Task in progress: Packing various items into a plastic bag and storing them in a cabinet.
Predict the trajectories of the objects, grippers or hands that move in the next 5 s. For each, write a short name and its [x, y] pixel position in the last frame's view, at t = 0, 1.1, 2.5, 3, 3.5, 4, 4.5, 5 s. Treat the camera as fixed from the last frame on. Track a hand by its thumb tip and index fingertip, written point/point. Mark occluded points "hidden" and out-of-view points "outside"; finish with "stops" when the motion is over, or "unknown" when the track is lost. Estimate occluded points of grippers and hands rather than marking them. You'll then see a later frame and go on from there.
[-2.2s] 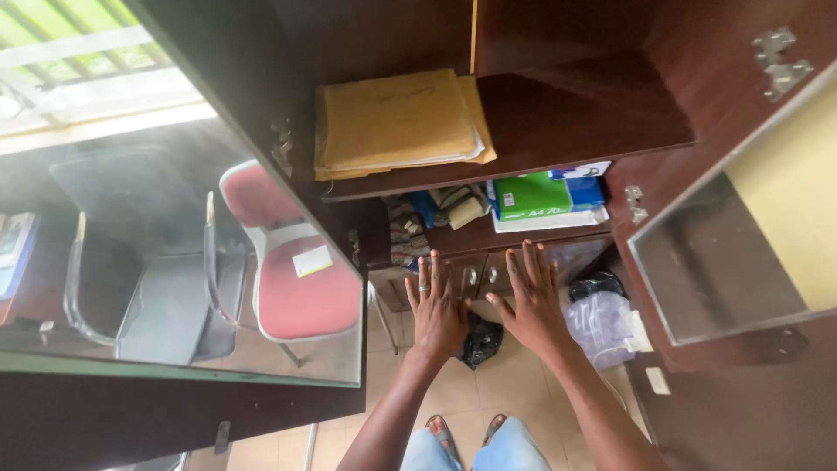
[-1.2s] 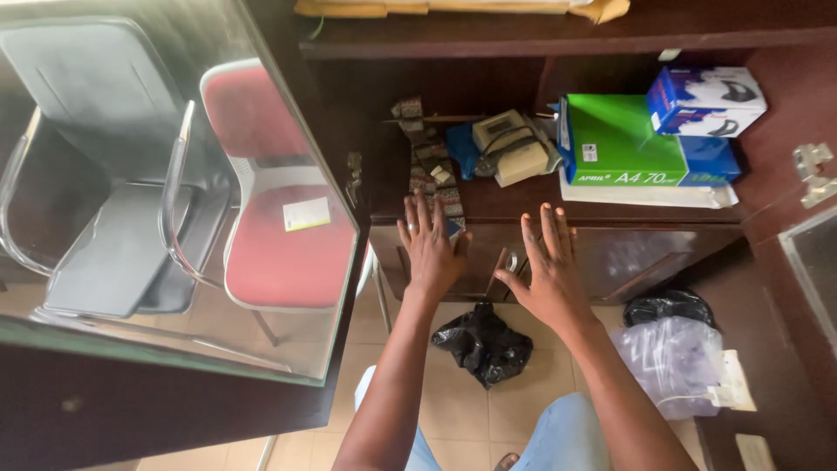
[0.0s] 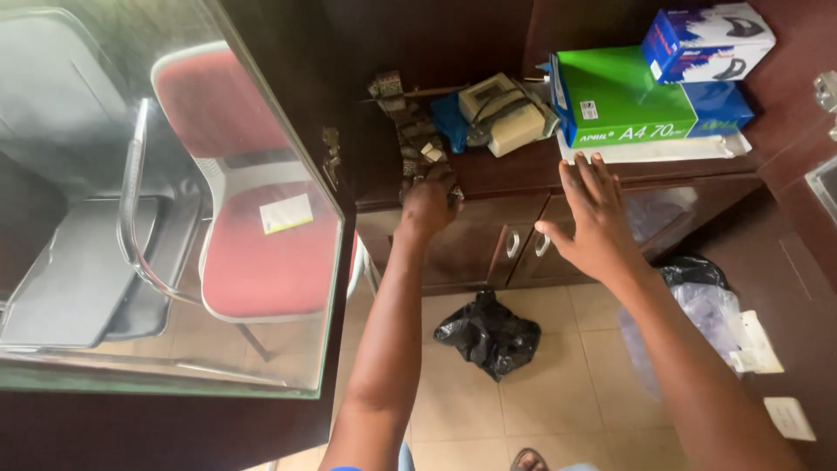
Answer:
striped patterned necktie: [416, 137] [406, 127] [445, 375] [422, 383] [424, 419] [422, 430] [401, 419] [439, 421]
left hand: [460, 203]/[455, 174] [450, 162]/[442, 148] [448, 312]/[445, 298] [431, 308]/[425, 306] [411, 308]/[438, 322] [441, 314]/[455, 319] [434, 334]/[424, 330] [456, 350]/[455, 349]
right hand: [539, 227]/[565, 164] [505, 240]/[531, 176] [455, 341]/[457, 318] [446, 354]/[452, 327] [465, 340]/[468, 332] [446, 371]/[437, 359] [467, 360]/[465, 325] [480, 333]/[477, 319]

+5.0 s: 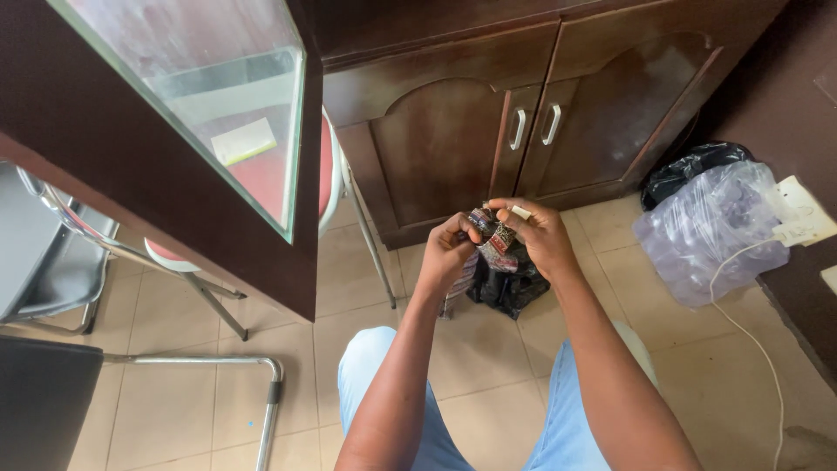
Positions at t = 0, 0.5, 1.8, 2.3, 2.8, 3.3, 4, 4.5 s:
striped patterned necktie: [489, 239] [474, 260] [499, 230] [522, 221] [538, 171] [540, 186] [490, 254] [481, 240]
left hand: [476, 247]/[475, 242] [467, 250]/[468, 244] [501, 248]/[511, 253] [505, 290]/[513, 287] [490, 252]/[506, 263] [483, 272]/[491, 259] [497, 243]/[474, 190] [480, 229]/[459, 196]
right hand: [500, 215]/[492, 204] [503, 220]/[500, 195] [517, 198]/[513, 196] [578, 135]/[574, 137] [618, 32]/[618, 40] [647, 57]/[646, 64] [564, 204]/[581, 221] [471, 268]/[468, 250]

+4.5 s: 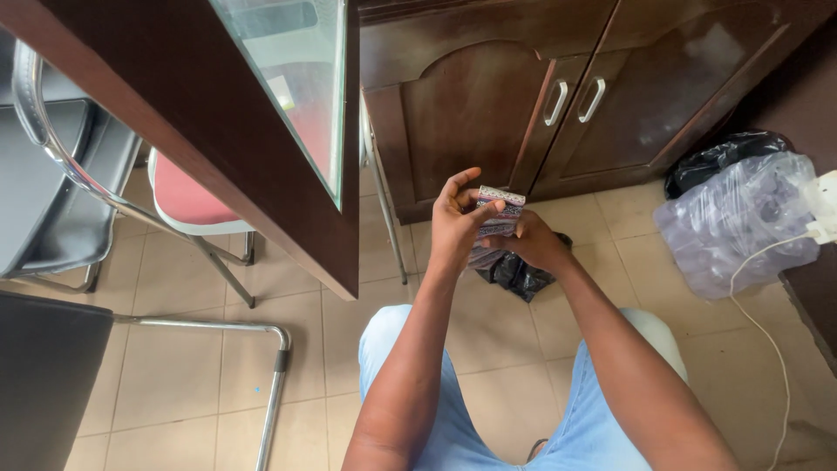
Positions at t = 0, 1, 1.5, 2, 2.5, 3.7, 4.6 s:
striped patterned necktie: [498, 217] [540, 202] [475, 229] [495, 215] [549, 195] [585, 172] [530, 244]
small black plastic bag: [526, 273] [526, 273] [526, 273] [526, 273] [527, 257] [493, 221] [509, 243]
left hand: [499, 204]/[479, 170] [519, 246]/[519, 241] [463, 204]/[470, 190] [485, 204]/[493, 195] [503, 261]/[508, 250] [501, 237]/[497, 220] [493, 218]/[491, 197]
right hand: [485, 245]/[483, 227] [550, 184]/[548, 177] [528, 247]/[495, 226] [497, 235]/[490, 219] [550, 190]/[549, 184] [588, 167]/[587, 163] [524, 244]/[529, 236]

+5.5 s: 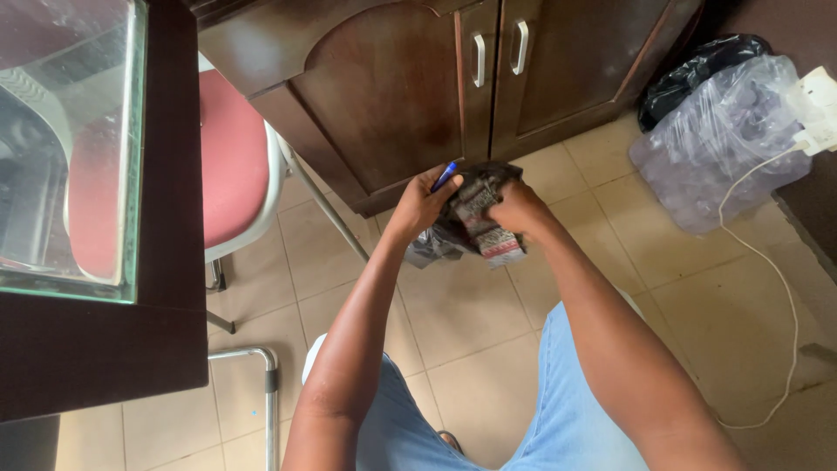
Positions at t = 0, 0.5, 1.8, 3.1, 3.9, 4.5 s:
striped patterned necktie: [492, 230] [474, 225] hidden hidden hidden hidden
small black plastic bag: [455, 225] [491, 223] [479, 252] [445, 268] stops
dark red necktie: hidden hidden [485, 222] [465, 182] [460, 168] [468, 189]
blue pen: [445, 177] [456, 196] [448, 182] [404, 164] [358, 162] [430, 159]
left hand: [461, 177]/[461, 181] [477, 197]/[482, 202] [463, 179]/[453, 188] [418, 159]/[425, 157] [373, 155]/[371, 149] [444, 156]/[451, 144]
right hand: [482, 212]/[477, 189] [473, 185]/[470, 181] [489, 236]/[481, 216] [490, 185]/[483, 153] [541, 134]/[539, 119] [483, 177]/[474, 164]

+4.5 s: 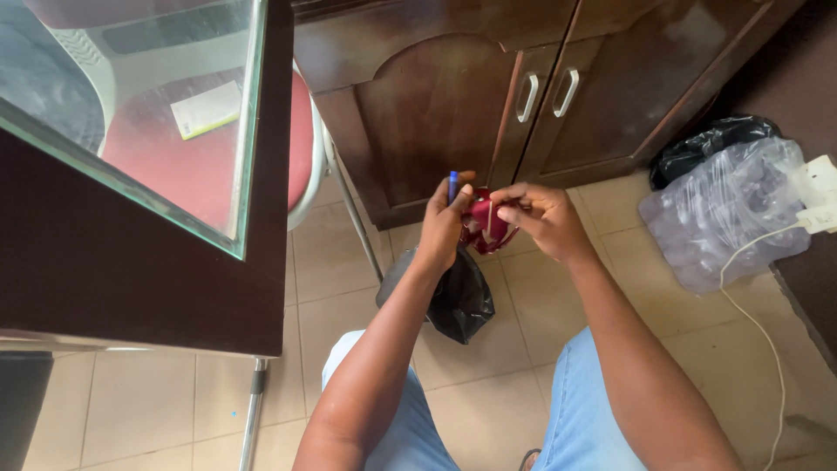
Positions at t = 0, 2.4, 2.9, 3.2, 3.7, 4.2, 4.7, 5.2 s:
dark red necktie: [487, 221] [546, 127] [576, 109] [544, 122] [508, 113] [511, 80] [511, 93] [553, 185]
blue pen: [452, 187] [544, 28] [550, 140] [512, 120] [431, 59] [466, 5] [472, 0] [524, 186]
left hand: [467, 187]/[474, 177] [564, 32]/[586, 17] [575, 149]/[580, 127] [538, 127]/[542, 129] [450, 53]/[455, 50] [506, 9]/outside [513, 0]/outside [507, 193]/[587, 148]

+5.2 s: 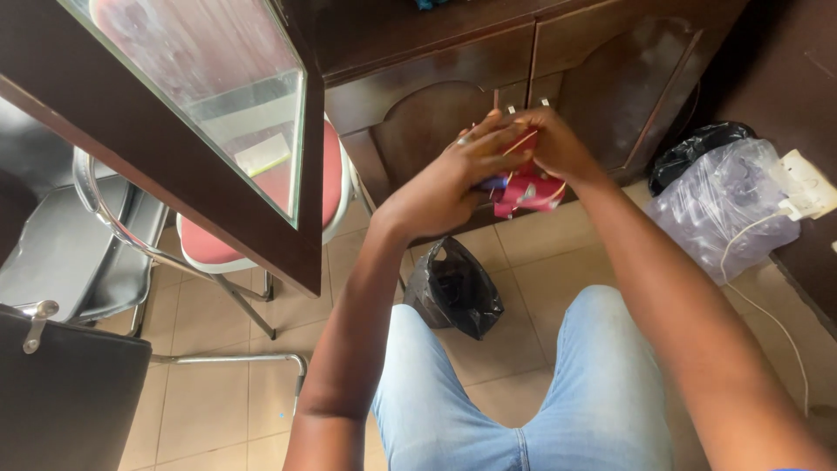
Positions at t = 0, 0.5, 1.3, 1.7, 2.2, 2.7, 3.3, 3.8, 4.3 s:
small black plastic bag: [456, 288] [456, 288] [456, 288] [450, 298] [462, 275] [455, 283] [482, 222] [483, 243] [518, 264]
dark red necktie: [526, 186] [505, 146] [465, 217] [484, 288] [458, 296] hidden hidden hidden hidden
blue pen: [494, 183] [437, 176] [437, 202] [442, 245] [441, 260] [429, 252] [493, 251] [451, 225] [471, 230]
left hand: [484, 190]/[533, 153] [448, 185]/[440, 152] [452, 200]/[452, 193] [442, 252]/[435, 245] [440, 269]/[432, 272] [427, 259]/[426, 254] [497, 264]/[495, 244] [449, 244]/[454, 226] [467, 228]/[470, 207]
right hand: [507, 156]/[495, 138] [495, 131]/[490, 121] [472, 193]/[462, 185] [469, 275]/[467, 260] [458, 272]/[455, 271] [484, 291]/[506, 248] [484, 241]/[484, 237] [474, 250]/[463, 225] [491, 243]/[481, 219]

